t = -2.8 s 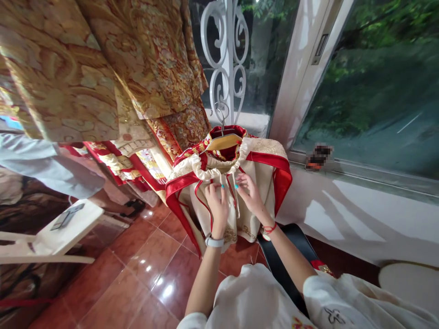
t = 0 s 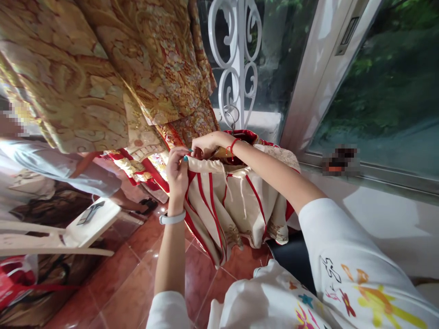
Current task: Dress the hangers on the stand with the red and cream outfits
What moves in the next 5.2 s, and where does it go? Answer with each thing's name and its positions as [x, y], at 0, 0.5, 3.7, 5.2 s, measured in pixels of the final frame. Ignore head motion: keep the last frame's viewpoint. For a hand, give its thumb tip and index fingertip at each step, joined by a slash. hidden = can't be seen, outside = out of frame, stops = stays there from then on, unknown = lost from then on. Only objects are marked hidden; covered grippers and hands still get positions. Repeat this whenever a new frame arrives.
cream and red drawstring skirt: [230, 199] [232, 204] [243, 203] [238, 206]
left hand: [187, 155]/[190, 157] [208, 173]/[216, 173] [206, 157]/[207, 149] [252, 220]/[247, 220]

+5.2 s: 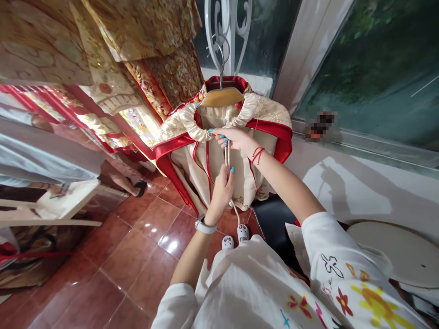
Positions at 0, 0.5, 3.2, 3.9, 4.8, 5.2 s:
left hand: [237, 167]/[233, 169] [215, 161]/[220, 165] [169, 199]/[158, 191] [222, 144]/[216, 157] [224, 145]/[221, 148] [218, 136]/[217, 142]
right hand: [207, 131]/[212, 134] [209, 139]/[218, 142] [239, 126]/[231, 118] [239, 133]/[233, 130] [236, 126]/[232, 123] [234, 131]/[236, 127]

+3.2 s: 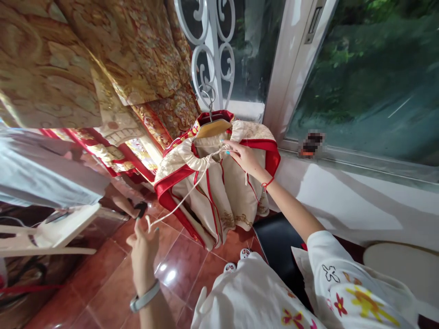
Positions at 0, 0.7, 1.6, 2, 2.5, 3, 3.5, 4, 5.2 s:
left hand: [162, 227]/[152, 218] [212, 171]/[208, 183] [215, 171]/[212, 174] [211, 161]/[210, 168] [213, 161]/[214, 165] [208, 164]/[210, 172] [205, 169]/[207, 170] [210, 161]/[211, 154] [212, 162]/[216, 156]
right hand: [229, 153]/[222, 146] [229, 159]/[224, 156] [226, 153]/[223, 150] [226, 156]/[227, 153] [220, 151]/[215, 150] [228, 150]/[229, 150] [233, 154]/[228, 155] [220, 142]/[216, 146] [213, 159]/[210, 162]

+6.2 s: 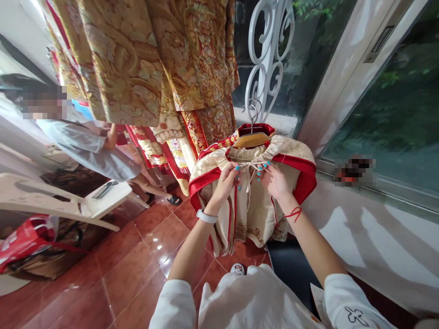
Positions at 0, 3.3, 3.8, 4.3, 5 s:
cream and red drawstring skirt: [250, 194] [234, 174] [241, 172] [240, 172] [234, 171]
cream jacket with gold embroidery: [318, 302] [318, 302] [318, 302] [431, 305] outside
left hand: [240, 167]/[238, 171] [227, 204]/[208, 192] [237, 215]/[225, 200] [239, 213]/[228, 201] [236, 216]/[230, 206]
right hand: [268, 162]/[256, 166] [246, 217]/[244, 205] unknown

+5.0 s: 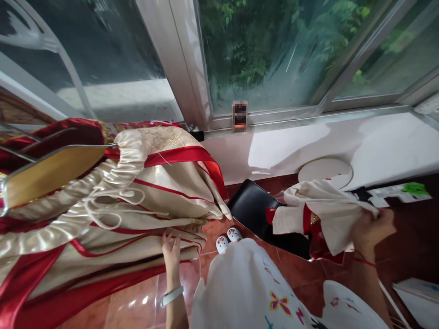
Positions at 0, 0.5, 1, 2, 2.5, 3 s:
cream and red drawstring skirt: [117, 210] [103, 227] [69, 269] stops
cream jacket with gold embroidery: [322, 218] [294, 233] [235, 266] [180, 241] [162, 279] [143, 319]

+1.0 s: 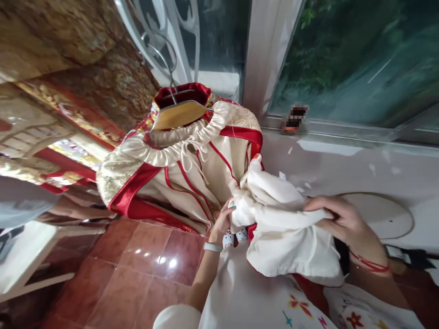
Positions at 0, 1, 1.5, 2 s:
cream jacket with gold embroidery: [285, 228] [237, 195] [215, 218] [193, 240]
left hand: [233, 208]/[234, 199] [200, 159]/[189, 152] unknown
right hand: [304, 216]/[303, 216] [276, 199]/[275, 197] unknown

